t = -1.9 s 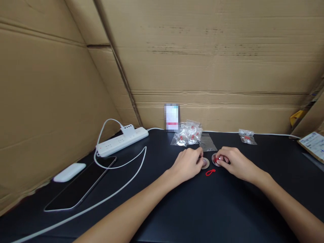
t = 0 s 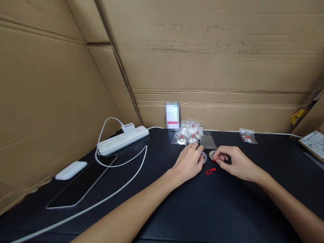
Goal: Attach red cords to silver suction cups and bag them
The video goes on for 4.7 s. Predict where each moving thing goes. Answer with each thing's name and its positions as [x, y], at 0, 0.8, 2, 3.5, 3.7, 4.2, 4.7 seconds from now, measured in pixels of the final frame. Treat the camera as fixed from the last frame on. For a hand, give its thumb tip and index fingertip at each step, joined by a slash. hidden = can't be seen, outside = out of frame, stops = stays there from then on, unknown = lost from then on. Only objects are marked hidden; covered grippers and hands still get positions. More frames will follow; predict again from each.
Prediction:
red cord loop: [215, 160] [211, 169] [211, 169] [217, 161] [217, 161] [214, 161] [213, 153]
right hand: [219, 160]/[215, 162] [216, 155]/[217, 155] [217, 153]/[221, 158] [213, 163]/[214, 164] [213, 164]/[216, 165] [218, 160]/[213, 163] [215, 153]/[210, 155]

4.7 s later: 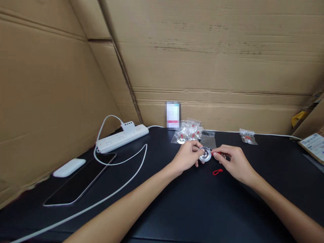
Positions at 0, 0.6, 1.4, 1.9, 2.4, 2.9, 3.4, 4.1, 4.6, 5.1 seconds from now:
silver suction cup: [205, 155] [209, 155] [211, 154] [210, 154] [211, 154] [213, 154] [201, 153] [205, 158] stops
silver suction cup: hidden hidden [222, 157] [222, 157] [222, 157] [222, 157] [218, 156] [217, 155] [204, 147] [207, 150]
red cord loop: [217, 172] [217, 172] [217, 172] [217, 172] [217, 172] [217, 172] [217, 172] [217, 172] [217, 172] [215, 154]
red cord loop: [213, 153] [219, 152] [217, 154] [216, 155] [213, 155] [213, 154] [209, 156] [204, 159] stops
left hand: [206, 150]/[204, 152] [212, 152]/[209, 151] [214, 154]/[211, 152] [211, 158]/[209, 153] [211, 156]/[206, 154] [209, 149]/[210, 152] [203, 152]/[203, 155] [206, 151]/[209, 148] [203, 147]/[203, 150] [207, 151]/[208, 152]
right hand: [215, 154]/[210, 155] [216, 152]/[212, 154] [215, 154]/[214, 157] [212, 158]/[208, 156] [210, 163]/[210, 146] [212, 161]/[209, 147] [219, 153]/[216, 150] [216, 152]/[221, 152] [215, 172]/[213, 169] [217, 155]/[215, 157]

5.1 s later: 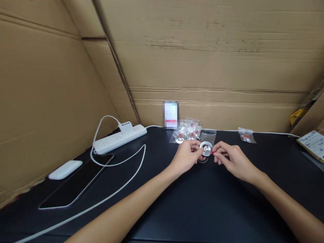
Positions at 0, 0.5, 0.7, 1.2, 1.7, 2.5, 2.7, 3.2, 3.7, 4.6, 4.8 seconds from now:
silver suction cup: [206, 148] [209, 151] [210, 151] [212, 152] [216, 151] [216, 152] [215, 149] [210, 153] [208, 153] [214, 149] [217, 145]
red cord loop: [214, 153] [216, 152] [217, 153] hidden hidden hidden hidden hidden [216, 154] [214, 149] [217, 145]
left hand: [206, 150]/[207, 151] [214, 156]/[214, 156] [214, 157]/[214, 157] [214, 159]/[217, 160] [213, 159]/[219, 152] [213, 161]/[220, 152] [213, 155]/[219, 152] [211, 152]/[212, 154] [212, 152]/[209, 154] [202, 145]/[202, 147] [202, 152]/[202, 148]
right hand: [215, 154]/[214, 156] [216, 151]/[213, 154] [216, 152]/[213, 156] [217, 153]/[213, 157] [212, 150]/[216, 157] [213, 153]/[216, 160] [211, 151]/[215, 156] [211, 153]/[210, 156] [212, 153]/[210, 153] [214, 150]/[212, 146] [218, 144]/[216, 142]

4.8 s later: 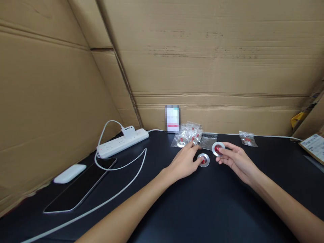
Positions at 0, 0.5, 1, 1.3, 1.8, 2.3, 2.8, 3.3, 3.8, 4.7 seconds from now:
silver suction cup: [204, 161] [205, 156] [206, 156] [207, 156] [209, 157] [210, 158] [211, 158] [211, 158] [210, 159] [218, 147]
silver suction cup: [218, 149] [213, 148] [206, 152] [207, 152] [209, 154] [210, 156] [211, 157] [211, 157] [210, 158] [218, 146]
red cord loop: [218, 149] [214, 146] [212, 146] [211, 148] [214, 153] [213, 155] [212, 157] [213, 156] [212, 157] [220, 146]
left hand: [203, 155]/[203, 151] [207, 155]/[205, 154] [209, 151]/[211, 153] [210, 150]/[212, 154] [214, 153]/[216, 155] [212, 154]/[217, 153] [210, 152]/[217, 152] [210, 152]/[216, 151] [209, 152]/[216, 151] [206, 149]/[205, 149]
right hand: [219, 148]/[217, 146] [218, 147]/[214, 145] [212, 160]/[206, 151] [212, 160]/[205, 153] [215, 155]/[214, 151] [214, 154]/[213, 155] [212, 154]/[214, 150] [215, 155]/[213, 157] [214, 157]/[214, 156] [223, 145]/[223, 147]

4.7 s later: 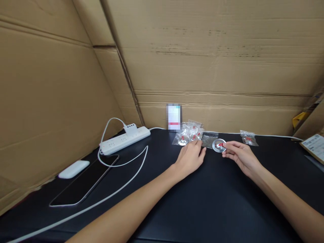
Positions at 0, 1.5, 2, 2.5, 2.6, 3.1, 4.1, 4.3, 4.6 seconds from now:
silver suction cup: [219, 146] [215, 148] [210, 154] [208, 155] [207, 155] [208, 154] [218, 164] [217, 161] [216, 159]
silver suction cup: [219, 145] [215, 147] [210, 152] [208, 153] [207, 153] [208, 153] [218, 163] [217, 161] [216, 158]
red cord loop: [221, 145] [219, 148] [214, 154] hidden hidden hidden [218, 162] [216, 159] [215, 159]
clear zip bag: [209, 140] [207, 150] [211, 153] [210, 151] [209, 151] [210, 148] [216, 159] [214, 157] [214, 156]
left hand: [207, 148]/[206, 148] [208, 149]/[210, 145] [217, 156]/[218, 148] [214, 151]/[214, 145] [212, 150]/[212, 144] [211, 149]/[207, 147] [210, 145]/[212, 147] [207, 144]/[211, 149] [210, 149]/[212, 148]
right hand: [224, 144]/[224, 146] [222, 147]/[222, 146] [216, 153]/[215, 151] [220, 148]/[213, 148] [218, 150]/[213, 149] [222, 147]/[223, 140] [224, 147]/[221, 144] [227, 144]/[220, 146] [220, 149]/[219, 144]

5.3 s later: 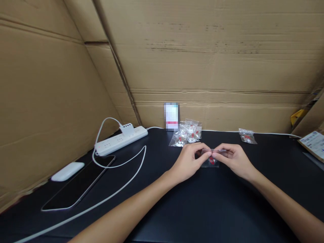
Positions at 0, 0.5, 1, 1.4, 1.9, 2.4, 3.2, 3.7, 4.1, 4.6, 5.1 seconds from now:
silver suction cup: [213, 161] [213, 165] [210, 164] [211, 155] [208, 148] [199, 128] hidden hidden hidden hidden hidden
silver suction cup: [213, 161] [213, 164] [210, 163] [211, 155] [208, 147] [199, 128] hidden hidden hidden hidden hidden
red cord loop: [212, 160] [212, 163] [209, 161] [209, 155] [207, 147] [197, 126] hidden hidden hidden hidden hidden
clear zip bag: [211, 159] [211, 162] [207, 161] [209, 155] [207, 146] [198, 126] [192, 129] stops
clear bag of suction cups with red cords: [247, 136] [247, 136] [247, 136] [247, 136] [247, 136] [247, 136] [247, 136] [243, 138] [212, 148] [208, 152] [214, 147]
left hand: [211, 152]/[214, 157] [207, 153]/[208, 159] [203, 151]/[203, 157] [209, 158]/[209, 154] [206, 147]/[205, 147] [181, 133]/[182, 135] [187, 142]/[186, 137] [188, 140]/[187, 137] [212, 146]/[216, 146] [212, 155]/[215, 146] [211, 152]/[207, 149]
right hand: [213, 155]/[212, 155] [214, 154]/[213, 155] [215, 152]/[216, 155] [218, 148]/[217, 148] [212, 153]/[213, 151] [201, 131]/[203, 131] [210, 131]/[210, 131] [241, 140]/[240, 138] [213, 153]/[208, 148] [216, 150]/[211, 141] [224, 141]/[224, 144]

